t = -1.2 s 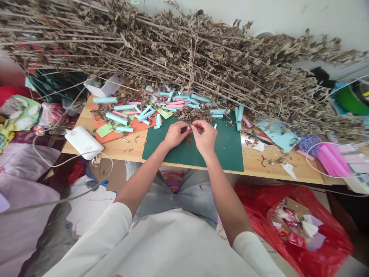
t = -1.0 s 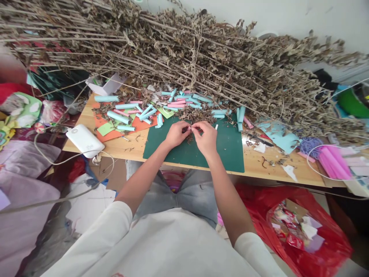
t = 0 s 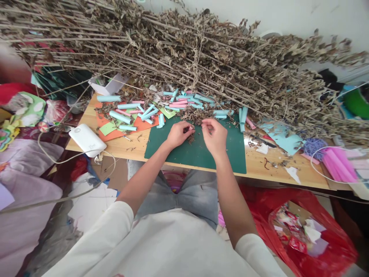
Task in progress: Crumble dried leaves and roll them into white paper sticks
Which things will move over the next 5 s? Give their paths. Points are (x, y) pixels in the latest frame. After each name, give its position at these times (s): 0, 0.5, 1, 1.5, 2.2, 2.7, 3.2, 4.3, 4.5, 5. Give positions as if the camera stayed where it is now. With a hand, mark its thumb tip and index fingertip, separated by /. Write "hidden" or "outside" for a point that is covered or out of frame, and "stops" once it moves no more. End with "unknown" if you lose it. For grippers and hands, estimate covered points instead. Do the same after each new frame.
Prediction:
white pen-like stick: (219, 131) (219, 134) (216, 134) (209, 126) (195, 120) stops
right hand: (206, 127)/(202, 123) (212, 143)/(211, 138) (219, 134)/(216, 131) (213, 125)/(208, 124) (195, 120)/(193, 123) stops

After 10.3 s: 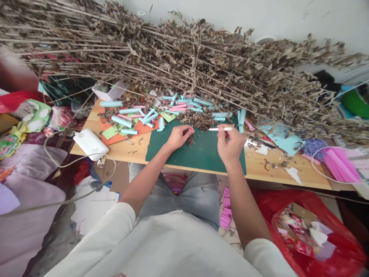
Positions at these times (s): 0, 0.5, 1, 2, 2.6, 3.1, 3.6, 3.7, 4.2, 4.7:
white pen-like stick: (221, 129) (208, 145) (213, 133) stops
right hand: (221, 130)/(216, 129) (209, 143)/(205, 137) (195, 134)/(193, 136) (199, 130)/(196, 130) (196, 133)/(193, 133) (196, 132)/(192, 131) (196, 129)/(191, 128) (195, 129)/(192, 127) (198, 132)/(192, 128) (191, 140)/(193, 139)

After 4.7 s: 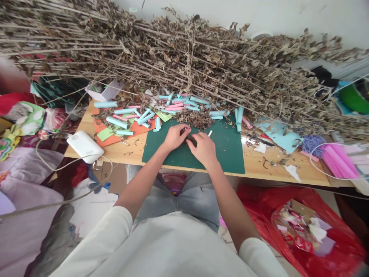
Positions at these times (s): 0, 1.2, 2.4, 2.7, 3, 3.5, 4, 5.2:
right hand: (189, 140)/(190, 139) (197, 130)/(196, 131) (191, 131)/(186, 130) (191, 132)/(187, 131) (193, 134)/(188, 132) (199, 139)/(195, 136) (198, 135)/(195, 136) (196, 130)/(198, 126)

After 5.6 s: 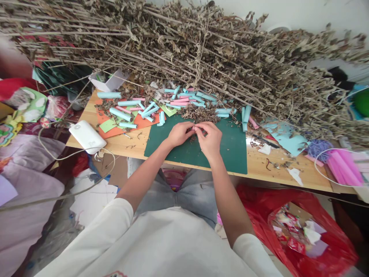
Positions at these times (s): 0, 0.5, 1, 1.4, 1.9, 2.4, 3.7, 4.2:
white pen-like stick: (204, 148) (204, 148) (204, 148) (204, 148) (215, 137) (213, 122) (219, 122) (218, 122)
right hand: (197, 128)/(194, 127) (197, 130)/(194, 129) (196, 127)/(196, 125) (211, 126)/(207, 125) (213, 136)/(212, 140) (208, 122)/(208, 122) (226, 114)/(220, 120) (221, 118)/(216, 120)

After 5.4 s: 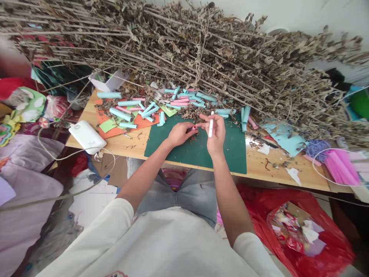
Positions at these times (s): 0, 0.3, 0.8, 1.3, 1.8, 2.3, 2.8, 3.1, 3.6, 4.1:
white pen-like stick: (211, 125) (220, 122) (211, 123) (202, 124) (202, 122) (203, 122) (201, 121) stops
right hand: (208, 122)/(209, 119) (213, 122)/(209, 121) (205, 123)/(204, 124) (198, 124)/(198, 126) (203, 119)/(201, 122) (202, 118)/(199, 122) stops

